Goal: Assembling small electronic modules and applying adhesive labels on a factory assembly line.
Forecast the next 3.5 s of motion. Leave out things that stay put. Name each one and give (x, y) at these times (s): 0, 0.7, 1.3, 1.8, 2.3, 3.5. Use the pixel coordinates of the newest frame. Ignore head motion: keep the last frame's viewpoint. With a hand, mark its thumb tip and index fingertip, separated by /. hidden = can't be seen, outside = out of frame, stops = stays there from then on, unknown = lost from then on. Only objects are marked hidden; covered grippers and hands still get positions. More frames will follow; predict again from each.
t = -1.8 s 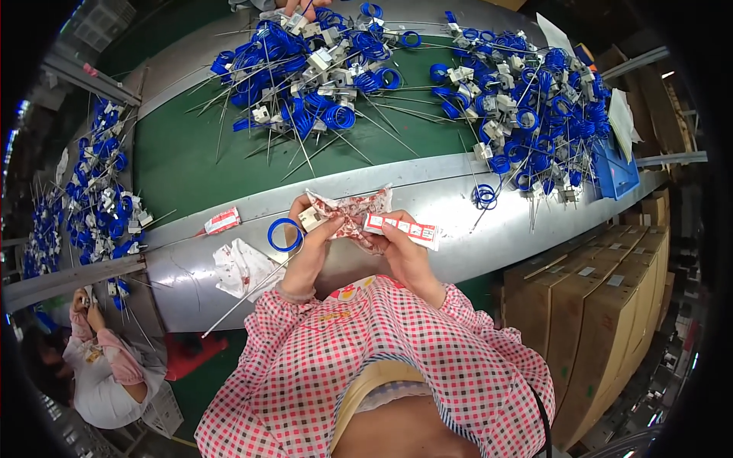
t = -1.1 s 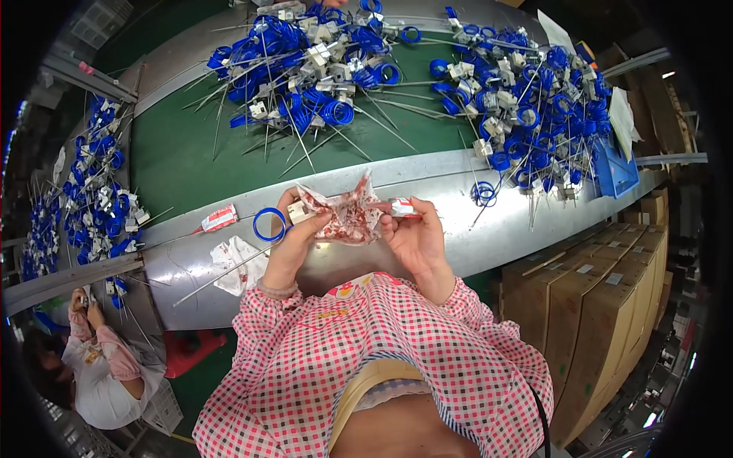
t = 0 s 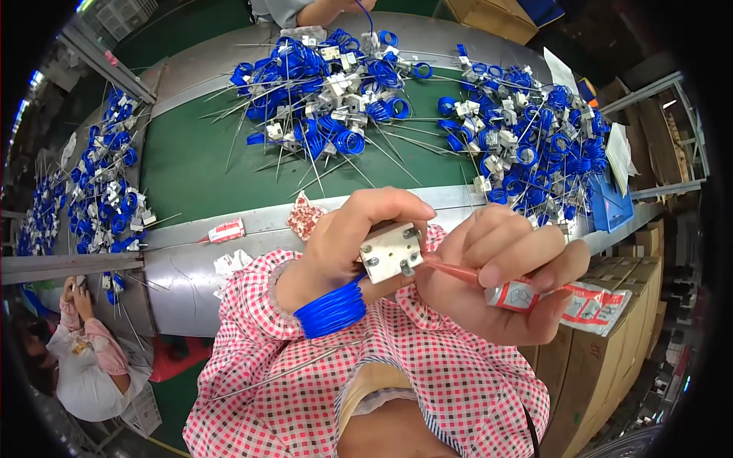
white thermostat with blue coil and metal probe: (389, 253) (391, 254) (390, 257) (388, 258) (390, 266) (378, 233)
red and white glue tube: (550, 301) (542, 294) (529, 326) (529, 313) (535, 297) (526, 242)
left hand: (420, 268)/(418, 206) (414, 271)/(422, 207) (431, 278)/(415, 211) (427, 282)/(421, 210) (423, 294)/(417, 222) (411, 252)/(404, 195)
right hand: (568, 295)/(540, 274) (421, 273)/(509, 263) (420, 295)/(502, 294) (411, 292)/(503, 287) (458, 298)/(505, 284) (488, 231)/(478, 225)

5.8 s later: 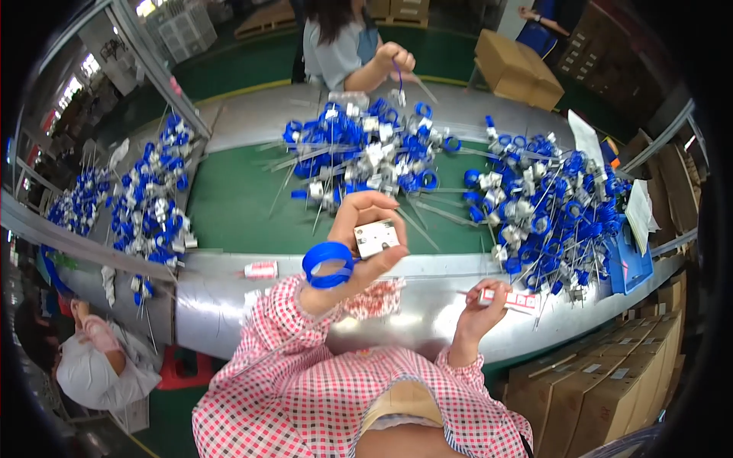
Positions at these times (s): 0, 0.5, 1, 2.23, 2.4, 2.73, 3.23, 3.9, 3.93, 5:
white thermostat with blue coil and metal probe: (374, 238) (330, 250) (321, 251) (324, 252) (323, 252) (323, 250) (302, 249) (140, 316) (136, 317) (119, 337)
red and white glue tube: (506, 300) (492, 291) (451, 287) (373, 338) (372, 338) (372, 336) (377, 335) hidden hidden hidden
left hand: (408, 254)/(391, 202) (327, 234)/(335, 227) (319, 238)/(321, 226) (323, 241)/(325, 230) (323, 240)/(325, 230) (324, 239)/(326, 228) (297, 239)/(301, 226) (148, 310)/(123, 320) (144, 308)/(118, 318) (123, 316)/(107, 334)
right hand: (506, 284)/(497, 288) (487, 276)/(482, 280) (434, 278)/(436, 279) (369, 334)/(363, 321) (376, 337)/(364, 325) (378, 337)/(364, 324) (378, 340)/(367, 327) (392, 335)/(385, 318) (393, 333)/(386, 317) (399, 332)/(391, 312)

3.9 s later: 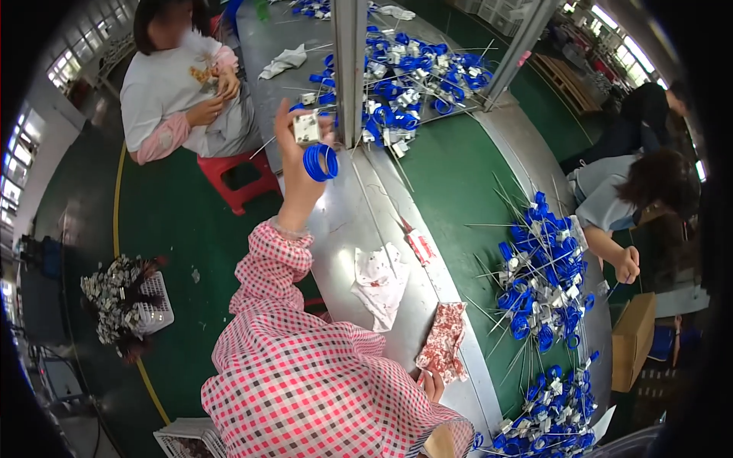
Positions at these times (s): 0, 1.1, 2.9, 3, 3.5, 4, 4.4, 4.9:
white thermostat with blue coil and metal probe: (307, 128) (269, 116) (353, 122) (337, 117) (313, 111) (319, 110) (254, 94) (264, 88)
left hand: (325, 135)/(289, 104) (320, 119)/(269, 100) (393, 146)/(344, 93) (378, 142)/(328, 94) (355, 128)/(317, 96) (356, 125)/(316, 97) (268, 96)/(266, 96) (268, 94)/(272, 96)

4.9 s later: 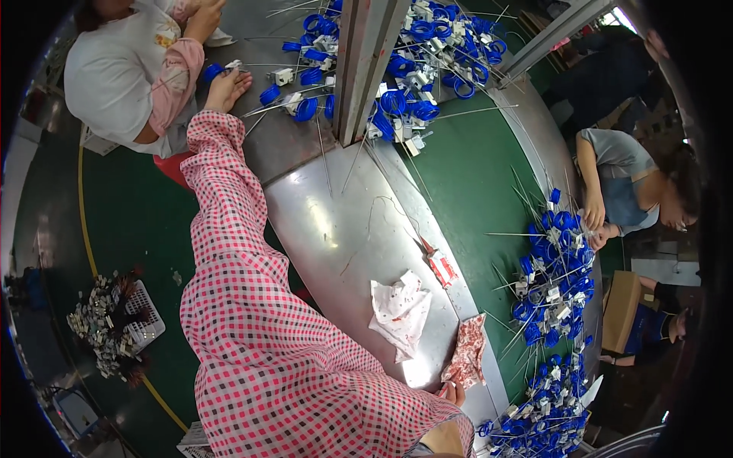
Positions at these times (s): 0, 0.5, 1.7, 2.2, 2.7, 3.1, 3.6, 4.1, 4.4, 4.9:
white thermostat with blue coil and metal probe: (231, 68) (240, 66) (240, 66) (240, 66) (240, 66) (240, 66) (218, 74) (243, 195) (483, 193) (526, 144)
red and white glue tube: hidden (429, 402) (458, 393) (456, 393) (458, 395) (452, 398) (445, 398) (439, 400) (445, 397) (443, 396)
left hand: (237, 70)/(241, 72) (238, 77)/(240, 80) (463, 307)/(479, 306) (459, 304)/(474, 304) unknown
right hand: (440, 392)/(450, 384) (429, 393)/(444, 384) (456, 384)/(470, 380) (457, 384)/(467, 380) (456, 385)/(469, 380) (453, 388)/(464, 382) (448, 383)/(462, 379) stops

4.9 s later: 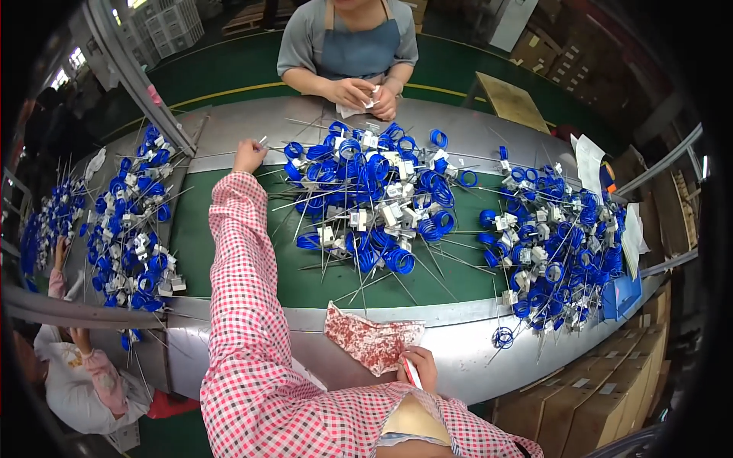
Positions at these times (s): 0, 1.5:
white thermostat with blue coil and metal probe: (259, 145) (297, 167)
left hand: (262, 147)/(256, 142) (317, 182)/(293, 136)

